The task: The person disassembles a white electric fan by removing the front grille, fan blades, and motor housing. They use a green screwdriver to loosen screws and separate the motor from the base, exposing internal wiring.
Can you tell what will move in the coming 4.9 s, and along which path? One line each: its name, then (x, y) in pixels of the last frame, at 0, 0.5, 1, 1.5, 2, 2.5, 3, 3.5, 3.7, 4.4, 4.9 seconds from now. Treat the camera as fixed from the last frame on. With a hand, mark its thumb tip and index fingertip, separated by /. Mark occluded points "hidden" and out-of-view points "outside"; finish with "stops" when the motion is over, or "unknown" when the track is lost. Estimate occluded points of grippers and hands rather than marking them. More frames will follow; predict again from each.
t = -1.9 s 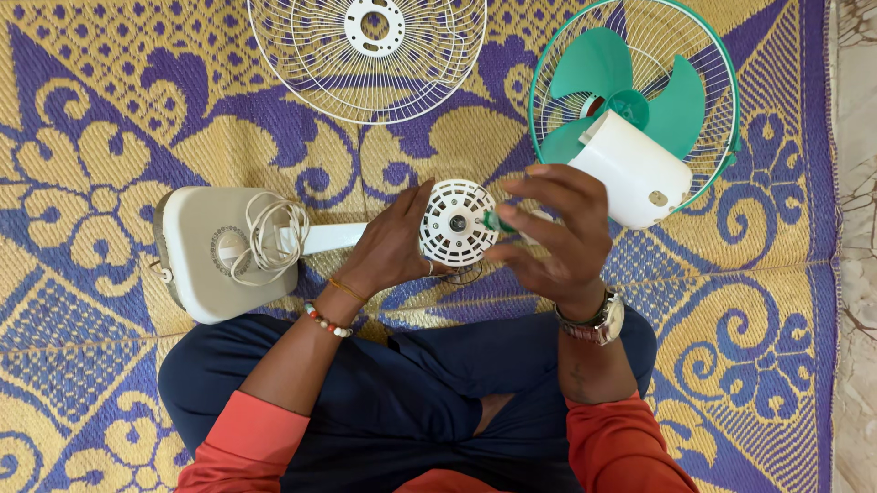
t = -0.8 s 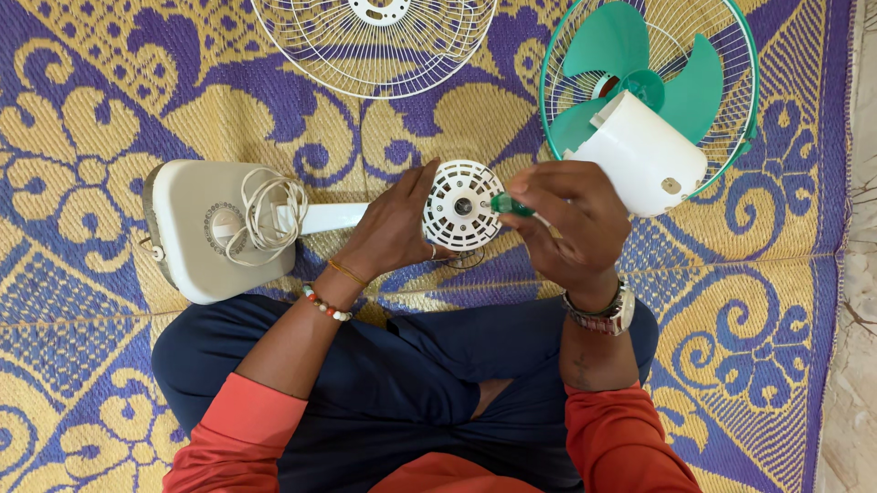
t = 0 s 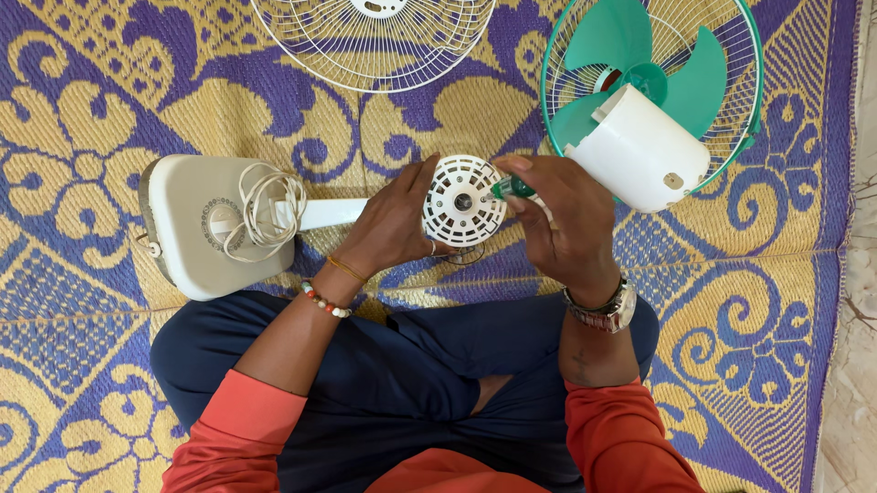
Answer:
green-handled screwdriver: (511, 188) (512, 189) (512, 192) (505, 196) (499, 197) (509, 198) (512, 206) (506, 199) (506, 199) stops
right hand: (501, 195)/(511, 165) (504, 194)/(519, 169) (505, 198)/(524, 171) (495, 200)/(510, 176) (489, 204)/(498, 181) (485, 214)/(494, 205) (503, 216)/(526, 195) (497, 208)/(514, 181) (497, 210)/(515, 181) (497, 220)/(522, 181) (499, 210)/(518, 190)

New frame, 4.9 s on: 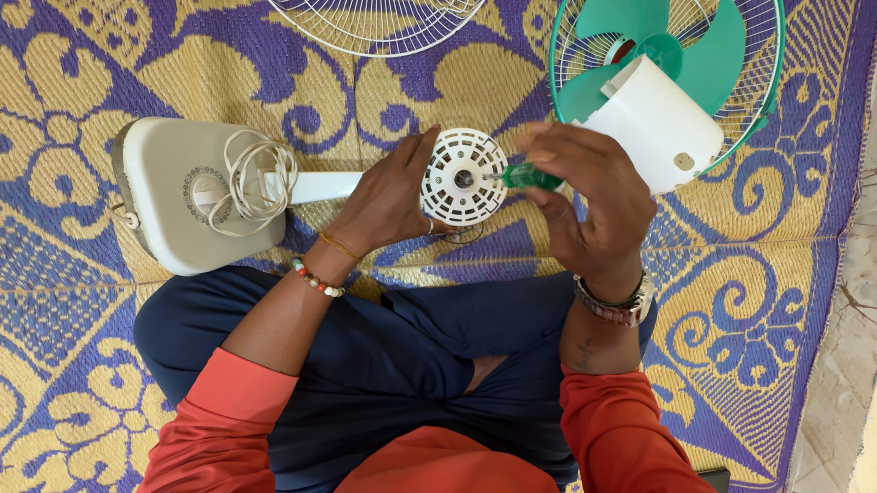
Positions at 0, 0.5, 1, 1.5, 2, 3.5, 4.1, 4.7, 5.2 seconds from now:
green-handled screwdriver: (522, 177) (519, 170) (522, 172) (532, 192) (504, 269) (554, 263) (508, 135) (509, 149) (505, 149)
left hand: (451, 239)/(435, 126) (450, 238)/(436, 126) (447, 238)/(436, 127) (449, 237)/(434, 125) (431, 211)/(436, 116) (435, 218)/(435, 118) (452, 235)/(436, 122) stops
right hand: (507, 184)/(530, 161) (508, 186)/(526, 160) (513, 186)/(532, 158) (532, 204)/(554, 183) (508, 264)/(536, 246) (581, 268)/(632, 249) (512, 131)/(543, 107) (498, 158)/(554, 128) (491, 165)/(549, 130)

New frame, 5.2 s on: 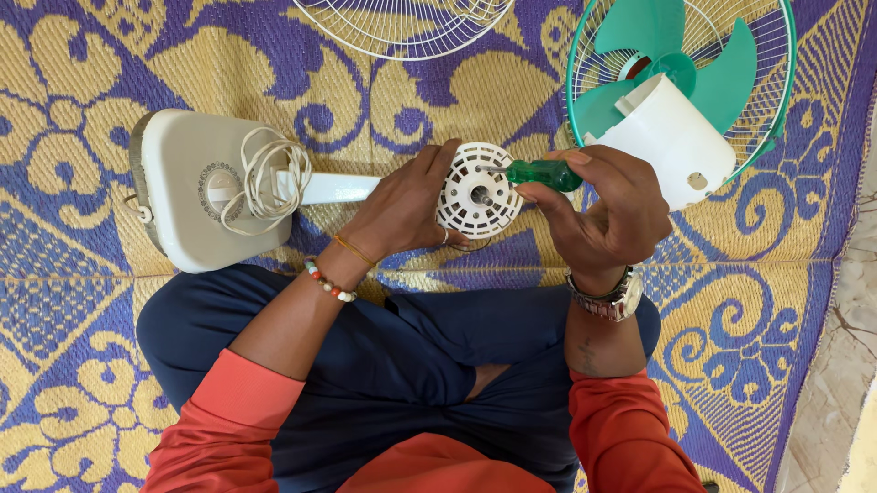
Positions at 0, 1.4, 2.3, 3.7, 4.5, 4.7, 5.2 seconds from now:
green-handled screwdriver: (532, 173) (510, 178) (522, 175) (516, 188) (517, 189) (512, 183) (519, 187)
right hand: (516, 187)/(578, 158) (514, 194)/(530, 167) (525, 184)/(540, 168) (490, 216)/(524, 193) (503, 201)/(527, 183) (506, 207)/(529, 180) (503, 203)/(523, 183)

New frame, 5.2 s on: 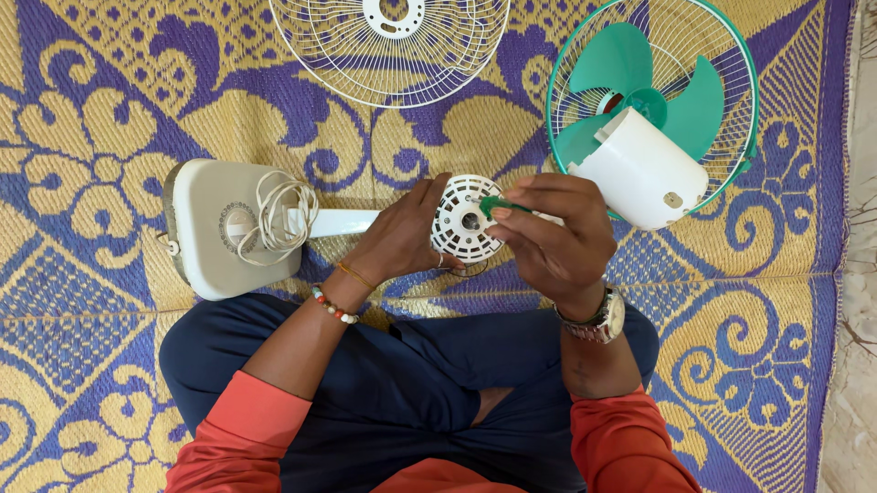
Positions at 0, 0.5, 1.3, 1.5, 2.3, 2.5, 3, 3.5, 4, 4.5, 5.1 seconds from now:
right hand: (481, 220)/(495, 201) (506, 201)/(515, 188) (497, 214)/(500, 191) (485, 214)/(501, 193) (501, 204)/(520, 190) (490, 218)/(513, 191) (490, 212)/(509, 202) (506, 205)/(512, 187) (499, 201)/(515, 178) (507, 203)/(517, 178) (497, 210)/(519, 187)

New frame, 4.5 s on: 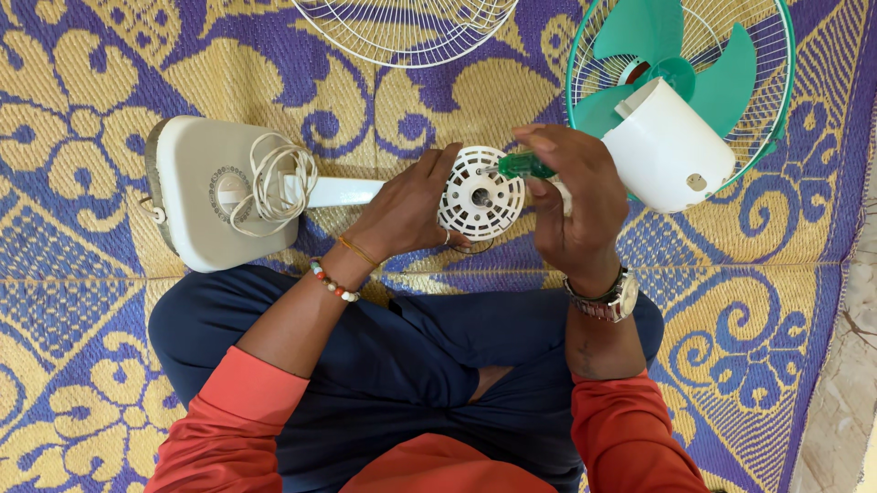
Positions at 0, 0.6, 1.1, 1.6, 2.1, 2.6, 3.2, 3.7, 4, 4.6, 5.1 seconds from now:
right hand: (520, 177)/(535, 149) (510, 185)/(537, 160) (521, 180)/(542, 157) (506, 196)/(536, 161) (517, 183)/(545, 156) (517, 180)/(531, 159) (518, 181)/(537, 160) (518, 192)/(543, 164) (523, 184)/(541, 167) (521, 188)/(547, 176) (519, 196)/(544, 166)

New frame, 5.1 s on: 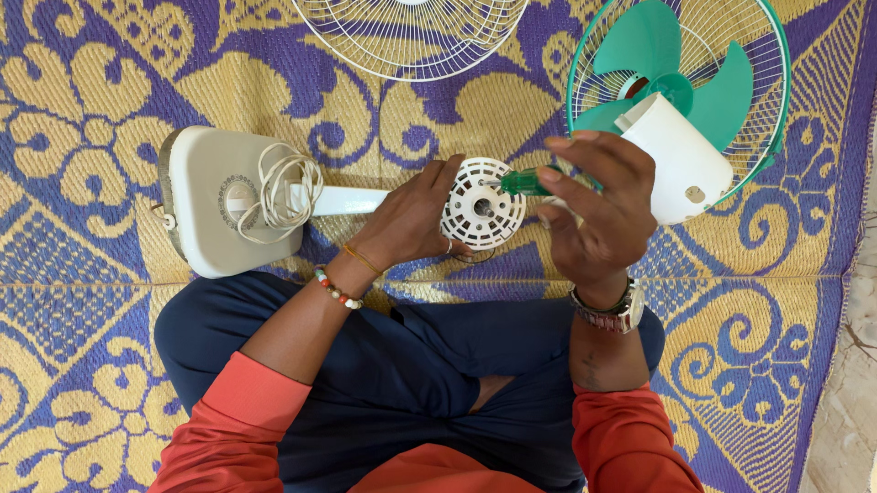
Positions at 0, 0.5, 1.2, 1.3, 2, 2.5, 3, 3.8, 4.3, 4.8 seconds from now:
right hand: (523, 206)/(547, 178) (530, 184)/(550, 170) (512, 185)/(530, 163) (513, 187)/(536, 166) (511, 190)/(535, 168) (502, 200)/(533, 176) (497, 207)/(522, 185) (506, 208)/(540, 183) stops

